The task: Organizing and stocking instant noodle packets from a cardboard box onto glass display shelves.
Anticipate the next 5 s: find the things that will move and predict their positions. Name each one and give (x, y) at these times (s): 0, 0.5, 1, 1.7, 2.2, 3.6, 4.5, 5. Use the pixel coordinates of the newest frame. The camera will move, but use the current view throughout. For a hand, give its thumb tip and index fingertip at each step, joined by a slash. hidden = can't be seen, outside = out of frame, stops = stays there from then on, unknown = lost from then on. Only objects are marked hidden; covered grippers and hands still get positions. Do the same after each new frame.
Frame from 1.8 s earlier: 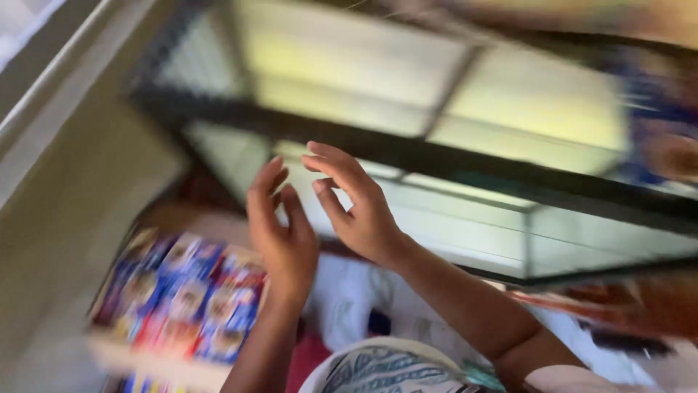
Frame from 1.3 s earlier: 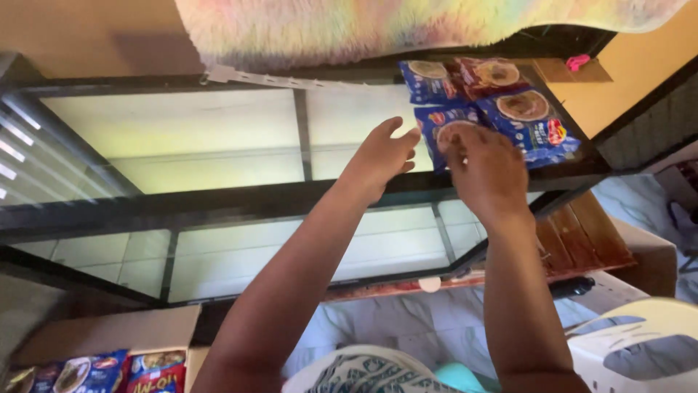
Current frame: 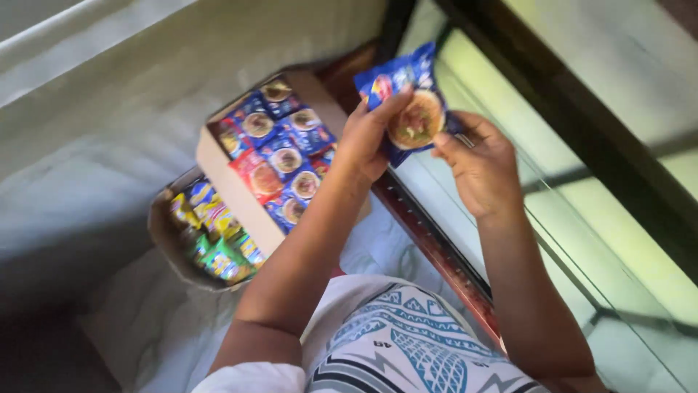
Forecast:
blue beef noodle packet: (406, 106) (292, 154) (284, 160) (284, 150) (283, 157) stops
blue beef noodle packet: hidden hidden hidden hidden hidden outside (341, 173) (338, 171)
left hand: (406, 88)/(409, 86) (267, 142)/(264, 144) (261, 142)/(249, 141) (292, 160)/(285, 132) (340, 136)/(340, 99) outside (327, 164)/(316, 154) (324, 208)/(307, 158)
right hand: (443, 138)/(449, 116) (317, 161)/(320, 152) (304, 166)/(313, 161) (318, 158)/(306, 133) (373, 138)/(366, 108) outside (354, 171)/(360, 161) (340, 183)/(337, 163)

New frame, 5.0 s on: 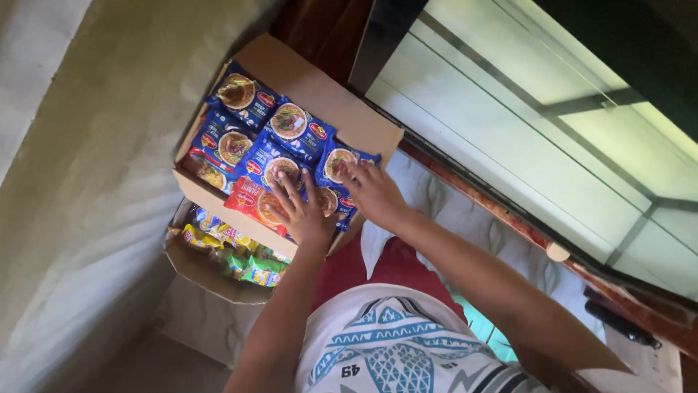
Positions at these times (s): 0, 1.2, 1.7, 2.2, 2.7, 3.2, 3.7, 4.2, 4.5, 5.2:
blue beef noodle packet: outside outside outside outside (483, 204) (267, 205) (213, 178) (200, 175) (198, 175) (208, 183)
left hand: (344, 215)/(304, 169) outside outside outside (477, 232)/(463, 215) (240, 210)/(248, 210) (234, 188)/(193, 175) (223, 189)/(195, 161) (228, 191)/(196, 159) (603, 262)/(661, 243)
right hand: (354, 190)/(343, 169) outside outside outside (512, 238)/(504, 208) (262, 217)/(267, 189) (215, 183)/(214, 160) (235, 179)/(218, 154) (237, 184)/(213, 156) (638, 279)/outside

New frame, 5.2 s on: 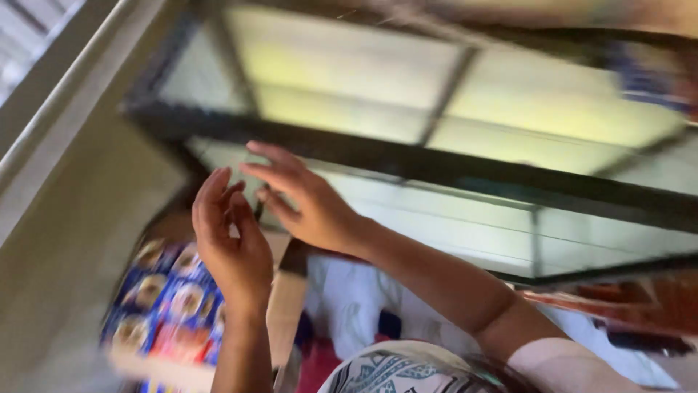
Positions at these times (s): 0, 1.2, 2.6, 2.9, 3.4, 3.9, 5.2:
blue beef noodle packet: (650, 74) (548, 100) (157, 345) (159, 342) (171, 338) stops
left hand: (238, 200)/(223, 173) (556, 70)/(540, 71) (175, 351)/(118, 357) (188, 345)/(132, 351) (192, 336)/(136, 345) (146, 296)/(119, 281) outside/(680, 115)
right hand: (262, 201)/(242, 168) (608, 120)/(625, 105) (168, 342)/(171, 321) (171, 328)/(153, 313) (183, 324)/(160, 307) (204, 271)/(173, 252) outside

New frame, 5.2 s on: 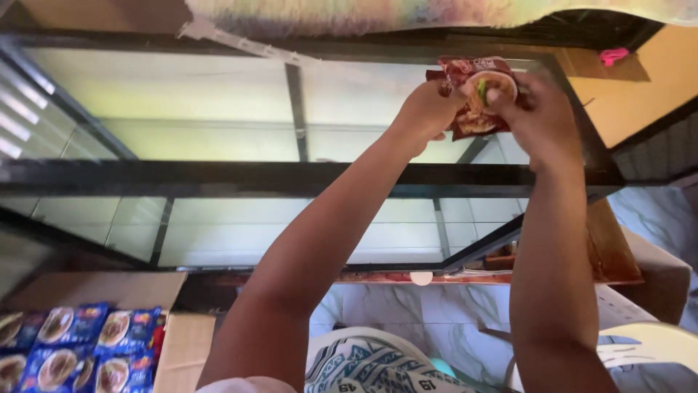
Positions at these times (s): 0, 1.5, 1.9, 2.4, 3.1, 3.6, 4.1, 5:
dark red spicy beef noodle packet: (480, 95) (134, 391) outside outside outside stops
dark red spicy beef noodle packet: (438, 85) hidden hidden hidden hidden (451, 104) (403, 107) (94, 360)
left hand: (471, 86)/(465, 98) outside outside outside (108, 271)/(107, 255) (434, 115)/(417, 99) (402, 122)/(385, 102) outside
right hand: (493, 91)/(499, 74) outside/(109, 378) outside/(84, 388) outside/(86, 375) (144, 249)/(128, 241) (481, 102)/(498, 90) (402, 126)/(435, 87) (93, 368)/(81, 351)

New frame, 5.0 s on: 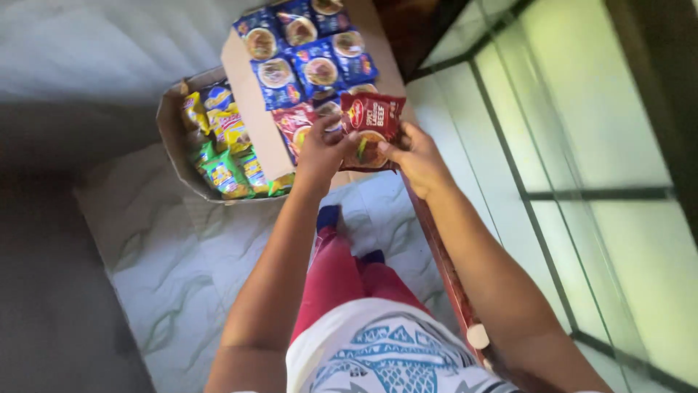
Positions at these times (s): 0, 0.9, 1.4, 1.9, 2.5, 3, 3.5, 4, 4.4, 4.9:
blue beef noodle packet: (363, 92) (363, 92) (363, 92) (363, 92) (363, 92) (363, 92) (363, 92) (374, 106) (397, 137) (479, 220)
dark red spicy beef noodle packet: (370, 130) (325, 127) (332, 129) (330, 133) (328, 132) (328, 126) (333, 113) (336, 112) (323, 114) (323, 114)
left hand: (353, 133)/(343, 117) (322, 136)/(305, 124) (329, 137)/(313, 126) (328, 141)/(312, 129) (326, 142)/(309, 128) (324, 136)/(306, 122) (335, 116)/(299, 87) (334, 118)/(327, 98) (386, 157)/(375, 132) (472, 231)/(478, 214)
right hand: (381, 145)/(384, 120) (335, 134)/(339, 115) (342, 132)/(344, 118) (341, 137)/(344, 122) (340, 138)/(347, 124) (341, 125)/(347, 116) (345, 107)/(355, 99) (376, 110)/(395, 99) (408, 154)/(423, 145) (489, 230)/(486, 219)

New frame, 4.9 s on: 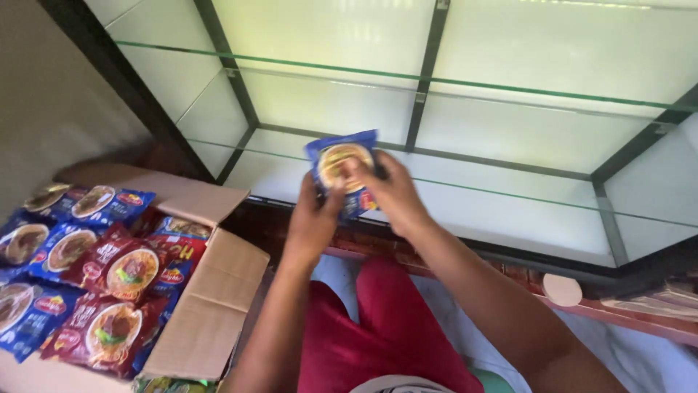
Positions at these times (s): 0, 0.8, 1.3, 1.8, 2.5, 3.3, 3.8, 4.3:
blue beef noodle packet: (347, 172) (402, 128) (419, 108) (422, 110) (413, 98) stops
blue beef noodle packet: (107, 203) (107, 203) (107, 203) (107, 203) (107, 203) (98, 207) (123, 162) (407, 127)
left hand: (341, 181)/(335, 167) (410, 112)/(379, 107) (419, 107)/(407, 90) (424, 115)/(417, 81) (323, 116)/(318, 95) (89, 233)/(77, 223) (103, 162)/(86, 154) (387, 124)/(362, 99)
right hand: (352, 162)/(348, 164) (422, 101)/(421, 120) (427, 99)/(433, 100) (418, 123)/(441, 97) (352, 97)/(353, 91) (107, 209)/(116, 191) (159, 158)/(157, 148) (409, 119)/(407, 119)

